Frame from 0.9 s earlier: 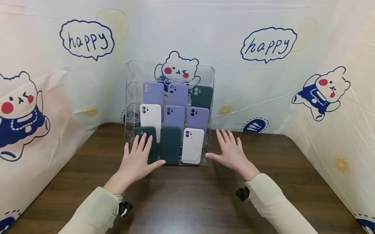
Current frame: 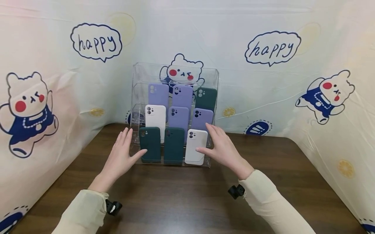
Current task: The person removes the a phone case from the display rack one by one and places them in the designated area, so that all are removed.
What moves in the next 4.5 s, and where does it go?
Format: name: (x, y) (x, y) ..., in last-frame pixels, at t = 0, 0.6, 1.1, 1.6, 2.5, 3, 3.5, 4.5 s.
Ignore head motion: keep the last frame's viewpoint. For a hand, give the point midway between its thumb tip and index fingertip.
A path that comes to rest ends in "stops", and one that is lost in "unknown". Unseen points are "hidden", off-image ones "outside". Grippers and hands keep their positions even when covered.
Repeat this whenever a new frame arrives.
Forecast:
dark green phone case: (150, 144) (150, 144) (150, 144) (150, 144) (149, 147) (150, 148) (153, 146) (146, 184)
left hand: (133, 140) (125, 141) (123, 142) (123, 142) (125, 146) stops
right hand: (196, 136) (176, 132) (158, 131) (149, 130) (148, 134) (149, 133) (153, 131) (152, 163)

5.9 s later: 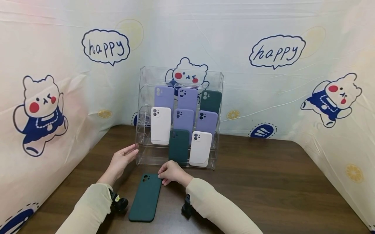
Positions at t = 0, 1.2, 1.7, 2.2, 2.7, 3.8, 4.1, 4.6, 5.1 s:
dark green phone case: (179, 147) (179, 147) (179, 147) (179, 147) (179, 147) (178, 150) (180, 150) (183, 147) (179, 170)
right hand: (152, 177) (158, 155) (173, 136) (180, 131) (179, 132) (179, 138) (181, 135) (190, 133) (187, 151)

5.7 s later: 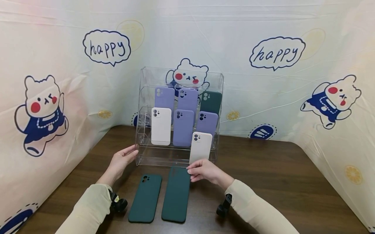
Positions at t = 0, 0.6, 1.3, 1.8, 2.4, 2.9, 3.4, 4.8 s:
dark green phone case: (176, 194) (174, 199) stops
right hand: (182, 172) (177, 178) (178, 179) (179, 173) (192, 147) (204, 135) stops

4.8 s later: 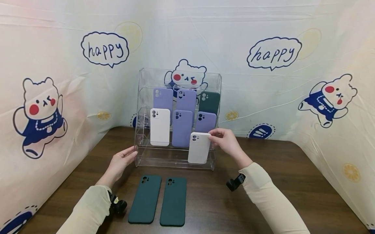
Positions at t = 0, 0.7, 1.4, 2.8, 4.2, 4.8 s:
white phone case: (199, 148) (197, 155) (201, 182) (201, 202) stops
right hand: (203, 136) (202, 140) (206, 162) (201, 181) (208, 150) (213, 120)

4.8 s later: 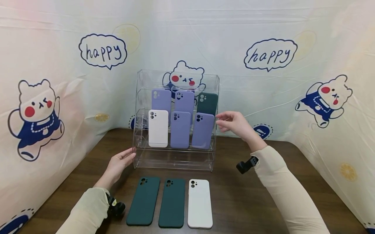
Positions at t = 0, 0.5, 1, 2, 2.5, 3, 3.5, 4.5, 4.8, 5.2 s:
purple phone case: (203, 131) (203, 131) (203, 131) (203, 132) (205, 126) (210, 121) (217, 138) (228, 188) (229, 198) (229, 200)
right hand: (211, 120) (209, 113) (207, 115) (207, 118) (210, 113) (217, 108) (225, 123) (229, 167) (228, 176) (226, 180)

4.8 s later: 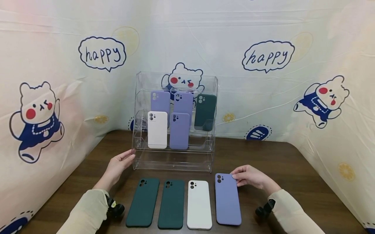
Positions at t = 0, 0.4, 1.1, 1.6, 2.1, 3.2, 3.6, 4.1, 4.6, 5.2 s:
right hand: (226, 177) (225, 181) (224, 183) (224, 183) (223, 181) (216, 136) (208, 126) (197, 118) (186, 115) (181, 116)

